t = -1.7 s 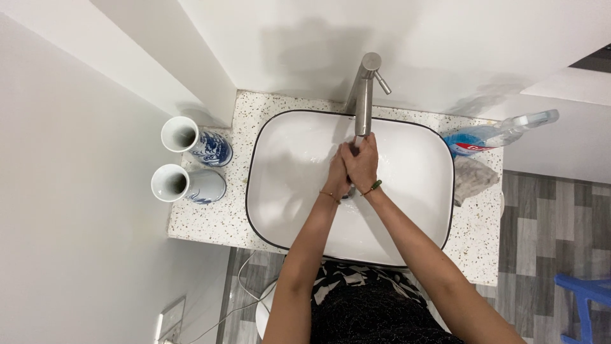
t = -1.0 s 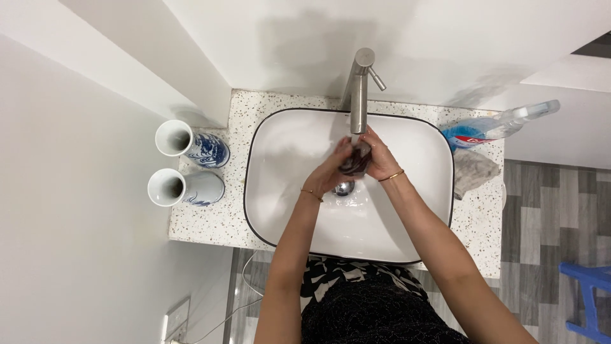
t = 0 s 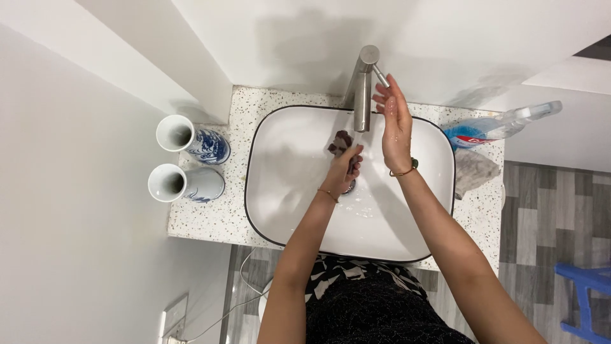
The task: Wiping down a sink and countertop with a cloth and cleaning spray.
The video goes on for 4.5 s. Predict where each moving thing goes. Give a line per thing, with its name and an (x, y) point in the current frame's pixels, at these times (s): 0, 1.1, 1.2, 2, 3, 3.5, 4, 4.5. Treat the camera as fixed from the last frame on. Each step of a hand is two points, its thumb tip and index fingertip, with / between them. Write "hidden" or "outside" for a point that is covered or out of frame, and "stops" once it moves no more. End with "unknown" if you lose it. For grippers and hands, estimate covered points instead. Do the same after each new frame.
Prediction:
maroon and grey patterned cloth: (344, 149) (357, 183) (354, 182) (351, 183) (316, 205) stops
blue and white porcelain vase: (196, 141) (196, 141) (196, 141) (196, 141) (190, 154) (187, 151) (361, 199) (518, 240)
blue and white porcelain vase: (188, 184) (188, 184) (188, 184) (188, 184) (171, 199) (183, 192) (172, 206) (235, 214)
metal faucet lever: (381, 77) (358, 89) stops
left hand: (362, 146)/(358, 154) (369, 190)/(356, 191) (367, 189)/(353, 189) (340, 195)/(340, 183) (141, 206)/(148, 198) (166, 199)/(168, 185) (152, 218)/(153, 200) (210, 244)/(226, 204)
right hand: (389, 98)/(388, 78) (335, 161)/(331, 159) (331, 158)/(328, 158) (356, 160)/(349, 159) (179, 157)/(192, 153) (189, 157)/(183, 153) (394, 246)/(378, 236) (574, 275)/(557, 261)

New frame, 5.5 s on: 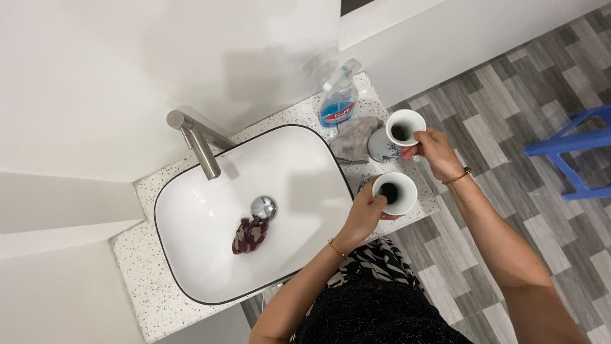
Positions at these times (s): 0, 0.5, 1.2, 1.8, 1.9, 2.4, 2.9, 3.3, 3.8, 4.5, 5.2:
maroon and grey patterned cloth: (250, 234) (250, 234) (250, 234) (224, 230) (195, 260) (144, 313) (154, 266) (177, 235) (151, 249) (144, 247) (160, 313)
blue and white porcelain vase: (395, 137) (389, 122) (380, 137) stops
blue and white porcelain vase: (385, 193) (381, 178) (371, 183) stops
left hand: (382, 196)/(382, 174) (384, 185)/(383, 161) (340, 200)/(336, 185) (193, 249)/(190, 248) (141, 291)/(138, 290) (126, 335)/outside (154, 273)/(136, 270) (186, 260)/(172, 248) (151, 262)/(137, 254) (142, 257)/(123, 253) (163, 325)/(141, 330)
right hand: (418, 133)/(409, 137) (411, 115)/(400, 121) (363, 173)/(358, 158) (242, 227)/(240, 225) (207, 239)/(207, 241) (143, 334)/(140, 324) (163, 289)/(157, 282) (163, 272)/(157, 259) (192, 272)/(187, 261) (186, 289)/(179, 278) (187, 295)/(179, 287)

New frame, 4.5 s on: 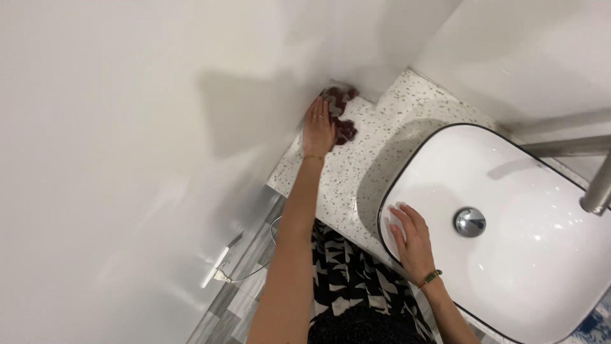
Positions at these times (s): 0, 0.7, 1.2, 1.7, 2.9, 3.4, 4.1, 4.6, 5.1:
maroon and grey patterned cloth: (336, 113) (291, 174) (370, 142) (436, 106) (504, 142) (487, 122) (431, 132) (346, 185) (357, 115)
left hand: (338, 124)/(330, 102) (296, 192)/(280, 175) (373, 164)/(366, 139) (437, 127)/(442, 98) (489, 146)/(510, 148) (466, 130)/(486, 117) (418, 157)/(431, 142) (350, 203)/(349, 181) (372, 123)/(362, 104)
right hand: (391, 224)/(391, 207) (382, 226)/(380, 210) (421, 260)/(424, 241) (439, 270)/(446, 261) (431, 270)/(432, 267) (438, 269)/(440, 266) (440, 273)/(439, 271) (428, 265)/(427, 262) (424, 263)/(424, 261)

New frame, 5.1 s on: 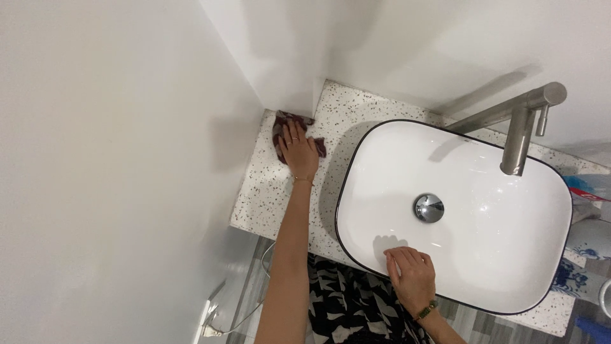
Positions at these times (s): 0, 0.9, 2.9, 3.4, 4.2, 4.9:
maroon and grey patterned cloth: (294, 134) (275, 129) (316, 213) (258, 217) (385, 282) (461, 319)
left hand: (310, 138)/(295, 123) (286, 132)/(270, 117) (330, 221)/(326, 201) (268, 226)/(258, 210) (424, 306)/(426, 295) (459, 317)/(471, 311)
right hand: (389, 257)/(388, 254) (387, 253)/(386, 251) (381, 260)/(380, 258) (387, 270)/(383, 269) (431, 328)/(426, 318) (451, 318)/(463, 299)

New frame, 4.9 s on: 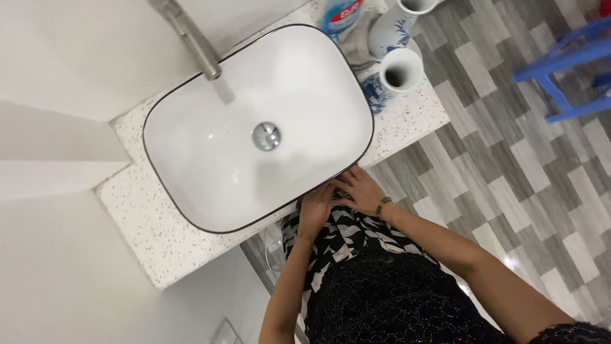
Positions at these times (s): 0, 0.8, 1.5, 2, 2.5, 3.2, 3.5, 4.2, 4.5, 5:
maroon and grey patterned cloth: (337, 194) (409, 133) (433, 112) outside (214, 62) (272, 26) (251, 36) (278, 22) (211, 14) (147, 38)
left hand: (331, 195)/(335, 183) (338, 201)/(345, 195) (204, 188)/(193, 174) (159, 161)/(132, 155) (158, 152)/(117, 146) (157, 151)/(115, 145) (164, 149)/(119, 143) (167, 149)/(120, 141) (164, 150)/(123, 144) (132, 65)/(129, 50)
right hand: (334, 199)/(329, 178) (424, 140)/(414, 127) (475, 100)/(470, 87) outside (240, 34)/(219, 45) (252, 24)/(270, 30) (227, 32)/(248, 42) (264, 24)/(279, 29) outside/(208, 7) outside/(146, 16)

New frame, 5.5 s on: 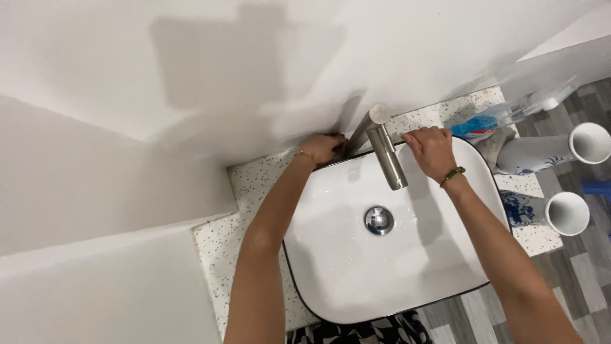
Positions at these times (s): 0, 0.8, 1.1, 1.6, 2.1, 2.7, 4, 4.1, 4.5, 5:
maroon and grey patterned cloth: (337, 145) (284, 171) (273, 171) (245, 174) (253, 175) (271, 259) (404, 203) (402, 210) (394, 218) (391, 213)
left hand: (335, 153)/(343, 139) (275, 179)/(284, 158) (274, 181)/(275, 159) (247, 191)/(242, 176) (258, 182)/(246, 176) (267, 263)/(262, 263) (402, 185)/(374, 189) (393, 188)/(372, 192) (372, 194)/(375, 194) (390, 202)/(384, 200)
right hand: (403, 138)/(406, 139) (406, 134)/(405, 135) (402, 138)/(400, 137) (405, 134)/(405, 135) (409, 133)/(408, 134) (407, 129)/(407, 126) (423, 169)/(401, 154) (404, 184)/(392, 171) (374, 200)/(373, 185) (381, 182)/(385, 175)

